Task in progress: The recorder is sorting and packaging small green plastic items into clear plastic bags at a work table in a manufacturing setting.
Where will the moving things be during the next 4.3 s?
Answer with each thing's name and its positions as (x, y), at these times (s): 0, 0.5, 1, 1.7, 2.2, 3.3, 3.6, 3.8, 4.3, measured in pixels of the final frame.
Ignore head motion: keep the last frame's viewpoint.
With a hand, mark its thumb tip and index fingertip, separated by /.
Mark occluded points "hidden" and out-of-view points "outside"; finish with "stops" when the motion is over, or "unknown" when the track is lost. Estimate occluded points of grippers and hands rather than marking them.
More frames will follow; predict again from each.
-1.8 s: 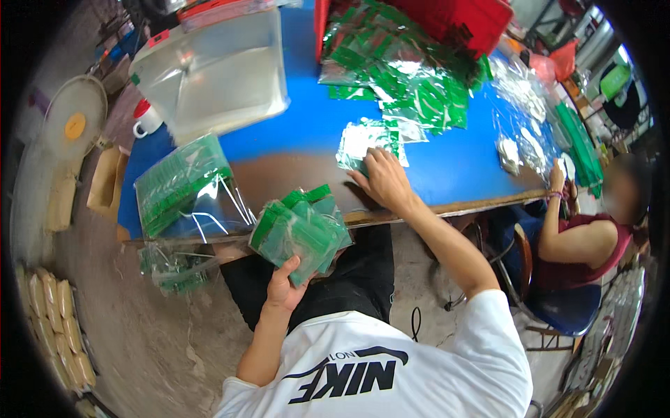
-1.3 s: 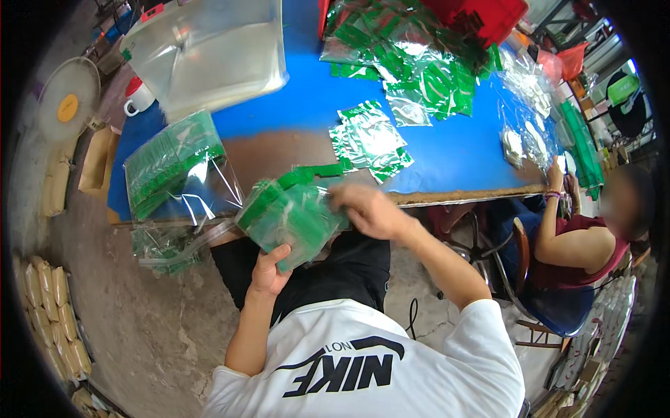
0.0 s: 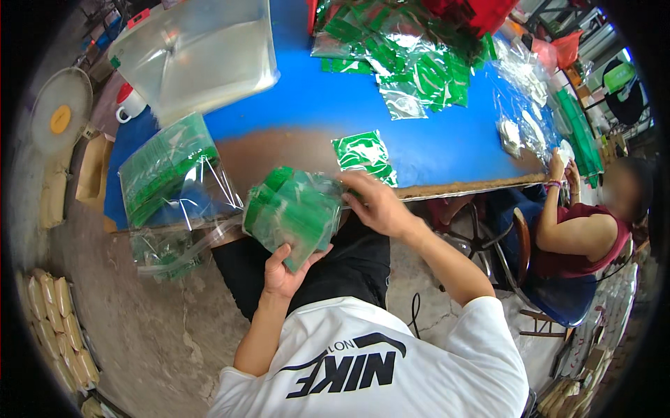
stack of green packets: (292, 214) (296, 229) (283, 157) (299, 136) (298, 139) (313, 178) (315, 209) (307, 210) (317, 160)
single green and clear packet: (361, 154) (372, 193) hidden hidden hidden hidden hidden hidden hidden
left hand: (287, 247)/(299, 219) (270, 274)/(289, 239) (289, 206)/(284, 168) (306, 176)/(288, 120) (309, 171)/(288, 121) (312, 213)/(309, 170) (313, 234)/(295, 164) (257, 206)/(283, 186) (228, 215)/(186, 184)
right hand: (349, 212)/(335, 182) (384, 176)/(381, 183) (342, 153)/(331, 126) (307, 183)/(323, 122) (308, 184)/(321, 123) (351, 155)/(314, 179) (350, 194)/(311, 203) (320, 220)/(320, 170) (321, 191)/(347, 117)

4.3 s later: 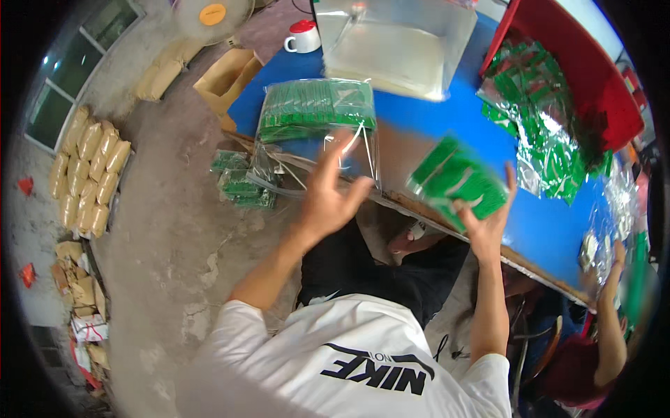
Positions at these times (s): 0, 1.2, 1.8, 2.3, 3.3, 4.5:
stack of green packets: (457, 183) (484, 176) (417, 189) (394, 167) (374, 136) (443, 143)
large clear bag of green packets: (317, 123) (322, 126) (329, 129) (335, 126) (357, 149) (422, 160)
left hand: (368, 182)/(351, 136) (310, 170)/(310, 157) (375, 151)/(371, 147) (370, 143)/(368, 139) (352, 124)/(340, 103) (396, 98)/(417, 113)
right hand: (452, 208)/(492, 164) (473, 191)/(519, 181) (431, 195)/(420, 181) (394, 166)/(397, 158) (396, 133)/(386, 131) (437, 184)/(466, 159)

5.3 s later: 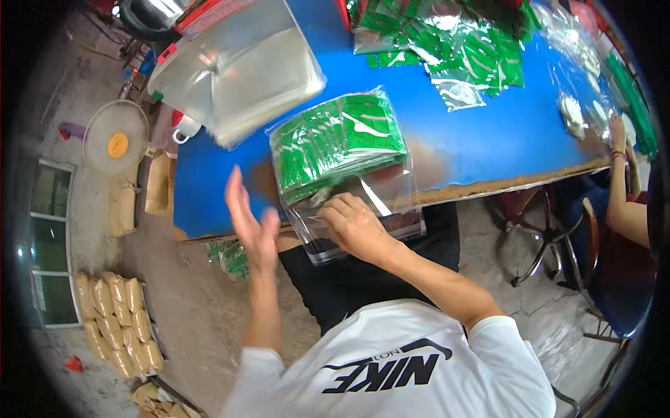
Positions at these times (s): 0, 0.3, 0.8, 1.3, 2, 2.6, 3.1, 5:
large clear bag of green packets: (340, 153) (338, 147) (339, 151) (337, 153) (343, 154) (341, 155) (339, 152) (330, 180)
thin adhesive backing strip: hidden hidden (320, 242) (433, 241) (439, 231) hidden hidden hidden
left hand: (280, 208)/(235, 171) (305, 242)/(290, 232) (300, 259)/(289, 252) (289, 144)/(269, 134) (279, 185)/(271, 164) (278, 234)/(287, 224) (281, 226)/(281, 223) (236, 208)/(243, 207)
right hand: (329, 224)/(323, 215) (303, 209)/(298, 198) (317, 259)/(319, 253) (466, 264)/(469, 263) (451, 243)/(444, 250) (436, 215)/(428, 203) (430, 186)/(428, 179) (401, 146)/(403, 165)

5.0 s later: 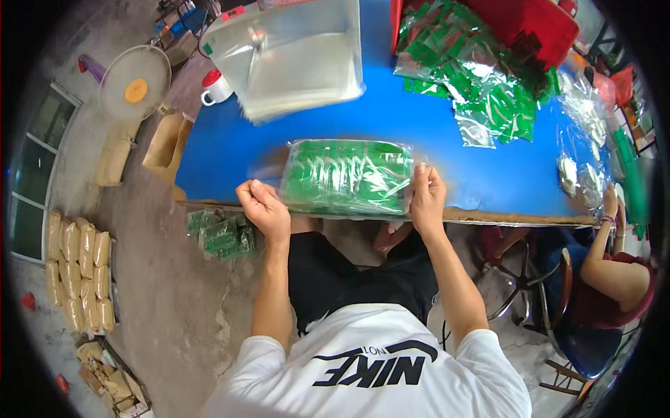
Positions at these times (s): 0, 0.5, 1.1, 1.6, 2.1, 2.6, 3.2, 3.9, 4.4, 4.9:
large clear bag of green packets: (348, 179) (344, 184) (342, 200) (352, 213) (217, 277) (224, 217) hidden hidden hidden hidden
heap of loose green packets: (471, 75) (471, 75) (471, 75) (471, 75) (471, 75) (471, 75) (467, 67) (458, 94) stops
left hand: (254, 181)/(260, 183) (270, 181)/(274, 199) (310, 194)/(269, 183) (290, 218)/(302, 218) (211, 304)/(217, 287) (282, 221)/(286, 220) (273, 198)/(275, 197) (255, 235)/(249, 232) (371, 243)/(372, 237) (366, 226)/(369, 218)
right hand: (418, 163)/(415, 180) (406, 174)/(408, 194) (375, 169)/(405, 138) (385, 153)/(386, 151) (367, 217)/(362, 198) (378, 220)/(373, 205) (466, 73)/(487, 48) (413, 75)/(429, 58) (430, 143)/(451, 118) (405, 182)/(423, 152)

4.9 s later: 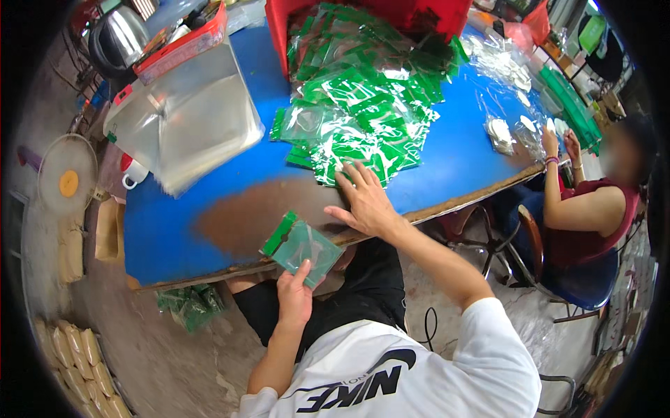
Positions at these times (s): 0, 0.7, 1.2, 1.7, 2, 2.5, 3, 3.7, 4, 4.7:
stack of green packets: (303, 249) (277, 250) (304, 250) (300, 262) (307, 264) (288, 271) (290, 261) (261, 273) (293, 297) (267, 269)
single green and clear packet: hidden hidden hidden (381, 200) (331, 254) hidden hidden hidden hidden hidden
single green and clear packet: hidden hidden hidden hidden hidden hidden hidden (302, 211) (295, 263) hidden
left hand: (306, 262)/(308, 252) (290, 272)/(286, 259) (301, 270)/(300, 257) (311, 279)/(300, 255) (308, 283)/(295, 257) (297, 289)/(292, 272) (300, 277)/(297, 264) (278, 297)/(270, 279) (288, 290)/(282, 282) (282, 291)/(276, 273)
right hand: (329, 208)/(339, 172) (328, 184)/(334, 164) (336, 222)/(331, 199) (381, 209)/(378, 189) (333, 263)/(330, 260) (342, 207)/(339, 178) (336, 216)/(337, 184) (320, 258)/(305, 233) (305, 249)/(306, 246) (309, 262)/(295, 250)

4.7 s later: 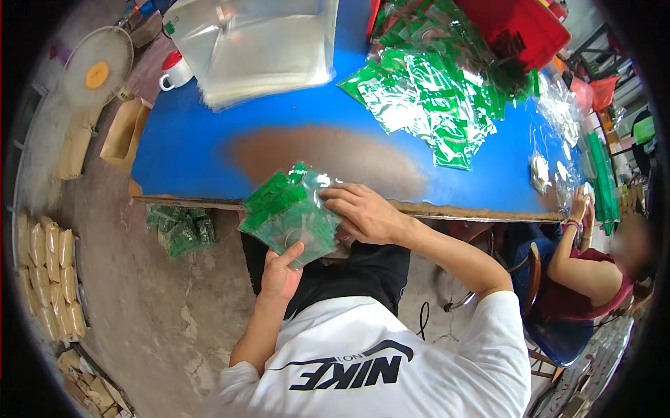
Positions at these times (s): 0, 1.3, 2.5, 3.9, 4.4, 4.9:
stack of green packets: (290, 215) (288, 231) (271, 215) (311, 212) (304, 215) (311, 216)
single green and clear packet: hidden hidden hidden (438, 110) (351, 177) hidden
left hand: (300, 242)/(297, 222) (293, 262)/(294, 235) (278, 244)/(274, 219) (304, 241)/(315, 215) (300, 243)/(312, 217) (303, 244)/(309, 220)
right hand: (338, 221)/(329, 205) (354, 216)/(342, 195) (349, 131)/(375, 110) (444, 127)/(440, 122) (375, 193)/(361, 188) (376, 176)/(379, 164)

